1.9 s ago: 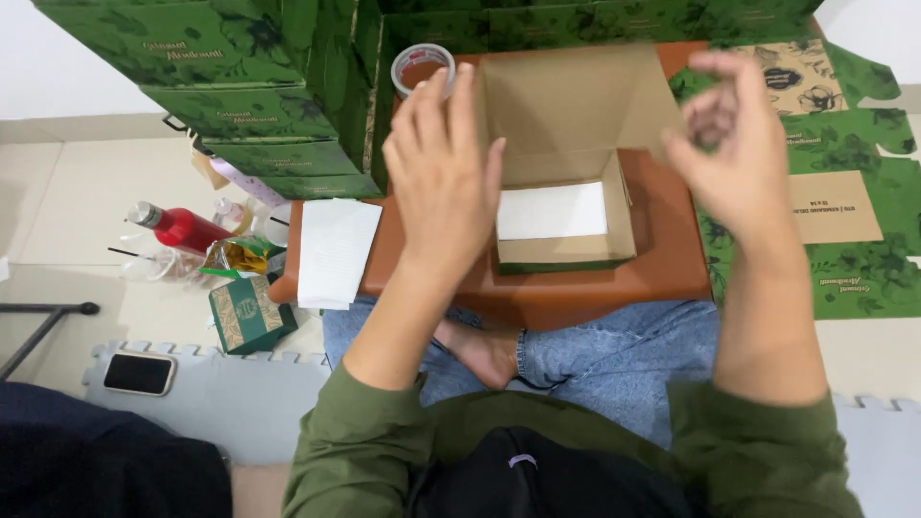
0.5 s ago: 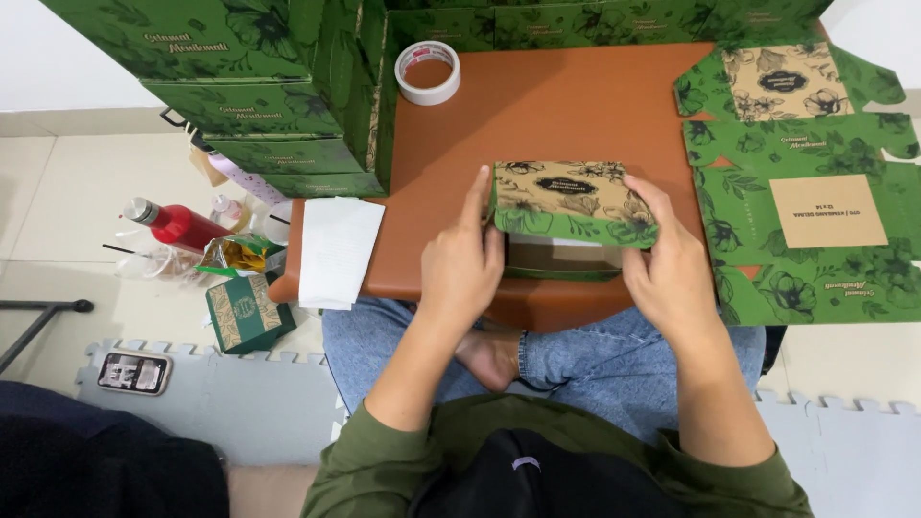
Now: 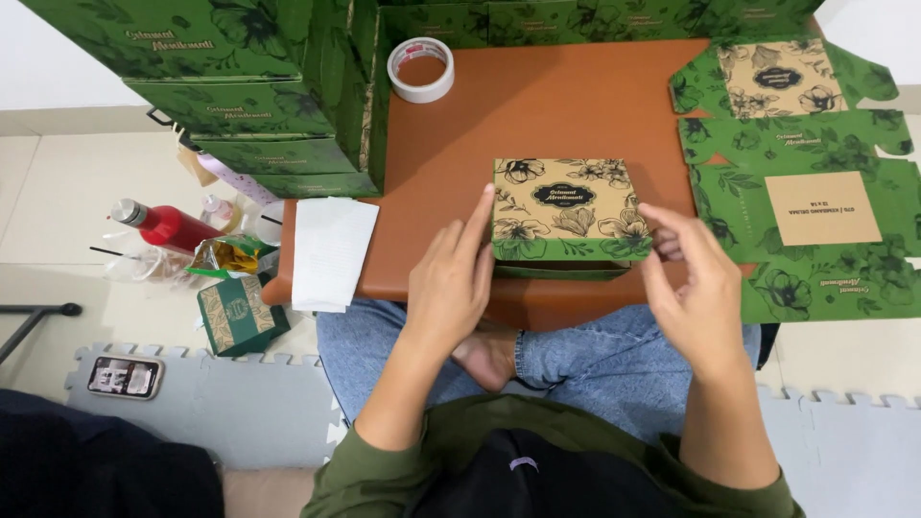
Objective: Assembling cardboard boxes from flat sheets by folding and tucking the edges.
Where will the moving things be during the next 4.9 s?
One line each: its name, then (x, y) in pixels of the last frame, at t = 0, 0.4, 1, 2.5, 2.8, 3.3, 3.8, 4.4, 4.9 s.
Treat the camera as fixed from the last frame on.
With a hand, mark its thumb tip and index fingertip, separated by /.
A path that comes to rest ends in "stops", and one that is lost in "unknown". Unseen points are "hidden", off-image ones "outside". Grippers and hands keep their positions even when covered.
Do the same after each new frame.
green floral cardboard box: (567, 216) (565, 217) (562, 213) outside outside outside outside hidden hidden
left hand: (485, 251)/(488, 190) (502, 259)/(500, 231) (502, 258)/(503, 253) (36, 30)/outside outside outside outside (594, 303)/(595, 246) (705, 309)/(698, 237)
right hand: (653, 256)/(647, 207) (629, 265)/(645, 229) (633, 260)/(625, 258) (322, 50)/outside outside (195, 17)/outside (259, 47)/outside (592, 291)/(605, 242) (707, 341)/(735, 288)

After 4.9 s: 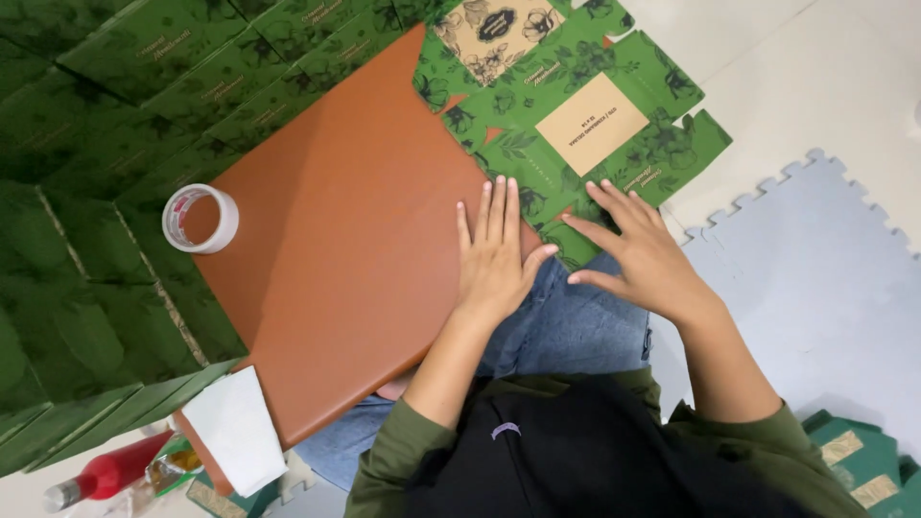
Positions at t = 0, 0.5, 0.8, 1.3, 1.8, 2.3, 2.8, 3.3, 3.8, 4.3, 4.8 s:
green floral die-cut box sheet: (573, 112) (573, 112) (573, 112) (579, 134) (507, 176) (333, 278) (322, 253) (307, 266) (278, 349) (327, 302) (328, 304)
left hand: (557, 248)/(513, 185) (558, 248)/(513, 183) (559, 248)/(513, 183) (557, 245)/(505, 185) (525, 338)/(451, 292) (401, 390)/(400, 364) (362, 327)/(341, 315) (360, 337)/(346, 324) (339, 466)/(323, 403) (314, 330)/(286, 324) (315, 328)/(288, 320)
right hand: (570, 282)/(567, 218) (572, 284)/(564, 220) (581, 268)/(566, 222) (636, 185)/(628, 185) (698, 168)/(683, 189) (524, 293)/(555, 242) (375, 384)/(350, 317) (450, 316)/(434, 242) (505, 313)/(495, 295) (449, 286)/(426, 237) (355, 384)/(324, 331)

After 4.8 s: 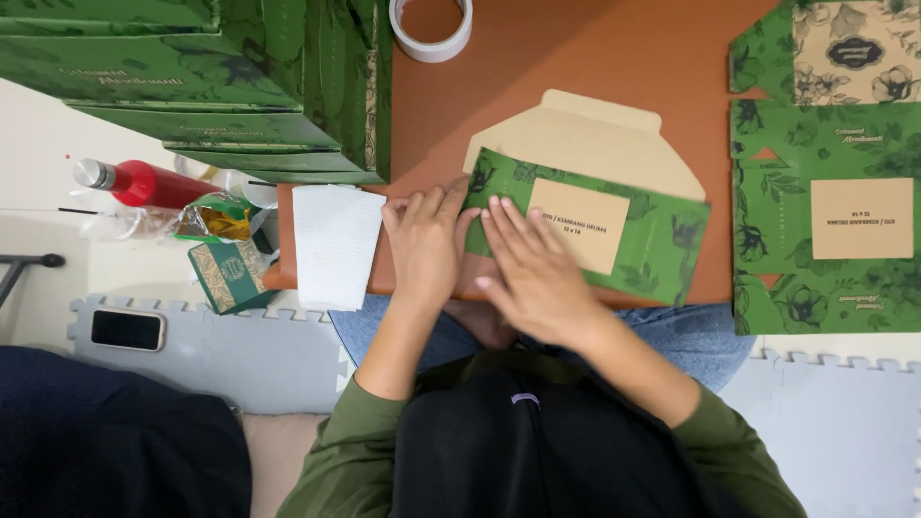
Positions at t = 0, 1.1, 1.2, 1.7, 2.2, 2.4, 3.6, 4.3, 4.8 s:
green floral die-cut box sheet: (587, 209) (563, 216) (560, 216) (565, 219) (625, 210) (604, 213) (562, 239) (586, 110) (579, 142)
left hand: (483, 207)/(465, 183) (578, 244)/(565, 176) (578, 246)/(566, 176) (583, 245)/(579, 180) (591, 277)/(593, 229) (537, 280)/(559, 255) (563, 315)/(574, 289) (601, 236)/(597, 147) (520, 267)/(533, 266)
right hand: (483, 281)/(489, 215) (599, 254)/(637, 195) (603, 222)/(631, 165) (632, 231)/(637, 181) (743, 201)/(758, 193) (748, 198)/(785, 159) (588, 261)/(589, 177) (680, 2)/outside (682, 271)/(651, 262)

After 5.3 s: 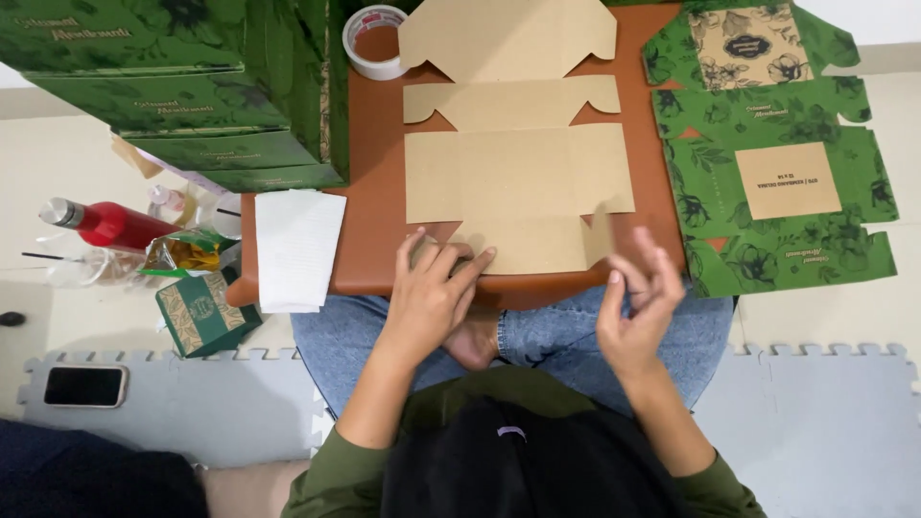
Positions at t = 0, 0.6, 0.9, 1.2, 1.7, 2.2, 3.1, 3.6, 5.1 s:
green floral die-cut box sheet: (515, 144) (518, 149) (515, 152) (515, 151) (515, 151) (515, 149) (518, 145) (515, 137) (524, 202)
left hand: (475, 276)/(490, 256) (457, 262)/(466, 242) (467, 256)/(468, 240) (486, 251)/(487, 244) (499, 241)/(469, 241) (493, 244)/(473, 238) (498, 175)/(494, 166) (485, 132)/(448, 82) (492, 162)/(478, 133)
right hand: (616, 271)/(647, 247) (581, 241)/(567, 224) (571, 243)/(591, 224) (575, 244)/(596, 216) (586, 238)/(568, 225) (588, 184)/(570, 150) (554, 153)/(551, 118) (555, 113)/(548, 71) (553, 166)/(556, 147)

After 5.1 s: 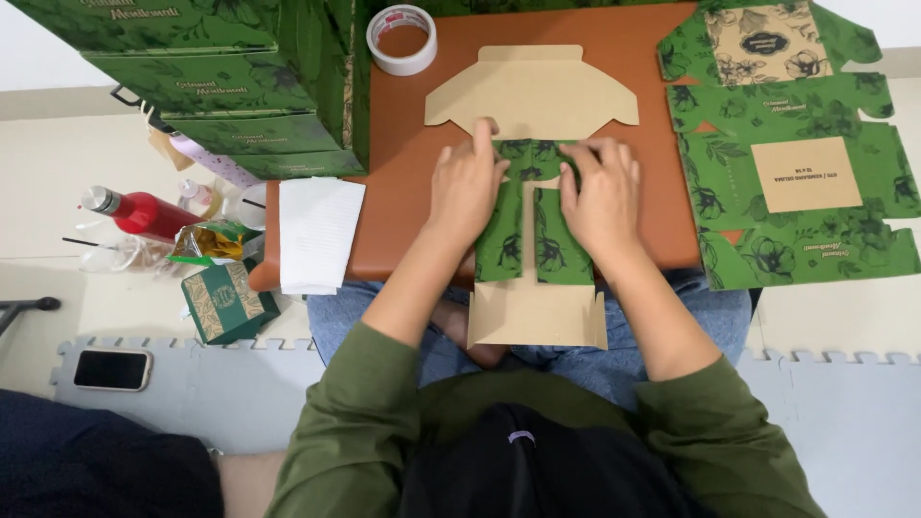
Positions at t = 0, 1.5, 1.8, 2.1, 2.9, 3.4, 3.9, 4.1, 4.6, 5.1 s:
green floral die-cut box sheet: (535, 201) (554, 199) (559, 178) (567, 175) (554, 177) (559, 171) (552, 173) (547, 170) (559, 173) (510, 159)
left hand: (505, 162)/(492, 134) (492, 102)/(472, 79) (457, 107)/(432, 94) (436, 137)/(408, 131) (590, 258)/(608, 225) (582, 233)/(585, 233) (573, 238)/(585, 234) (586, 235)/(594, 238) (582, 247)/(575, 260) (513, 311)/(512, 275)
right hand: (564, 167)/(567, 149) (618, 129)/(625, 100) (704, 233)/(723, 196) (730, 165)/(738, 156) (707, 268)/(700, 249) (678, 261)/(683, 249) (656, 258)/(667, 250) (643, 255)/(639, 263) (694, 244)/(681, 227) (561, 318)/(545, 291)

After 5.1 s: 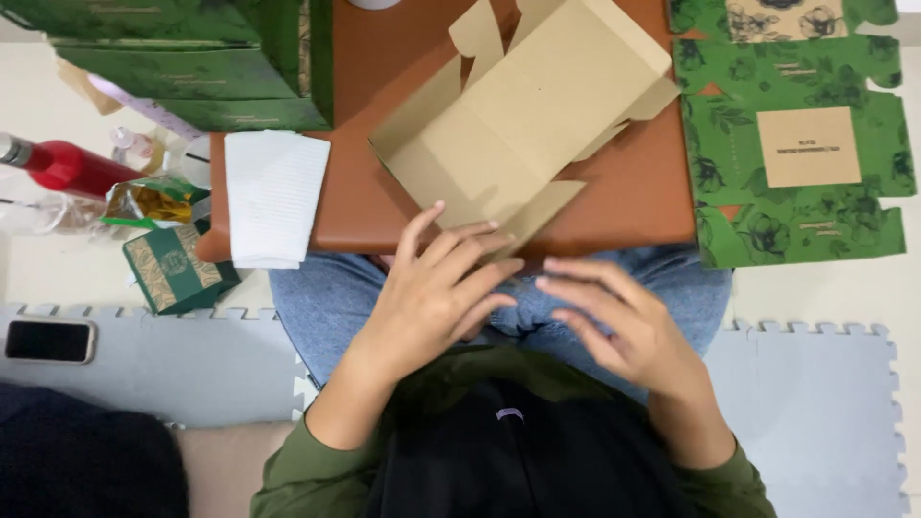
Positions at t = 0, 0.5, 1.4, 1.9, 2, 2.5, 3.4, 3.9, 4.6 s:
green floral die-cut box sheet: (518, 122) (509, 138) (511, 133) (526, 131) (534, 125) (510, 123) (517, 148) stops
left hand: (515, 298)/(514, 258) (450, 265)/(452, 259) (478, 236)/(469, 220) (475, 228)/(471, 225) (475, 227)/(472, 225) (486, 237)/(485, 232) (469, 241)/(492, 225) (485, 216)/(490, 217) (502, 222)/(503, 223)
right hand: (563, 303)/(548, 275) (513, 221)/(515, 223) (615, 197)/(596, 151) (571, 207)/(570, 206) (560, 203)/(558, 200) (526, 206)/(514, 216) (557, 240)/(540, 226) (558, 233)/(543, 223) (545, 236)/(532, 229)

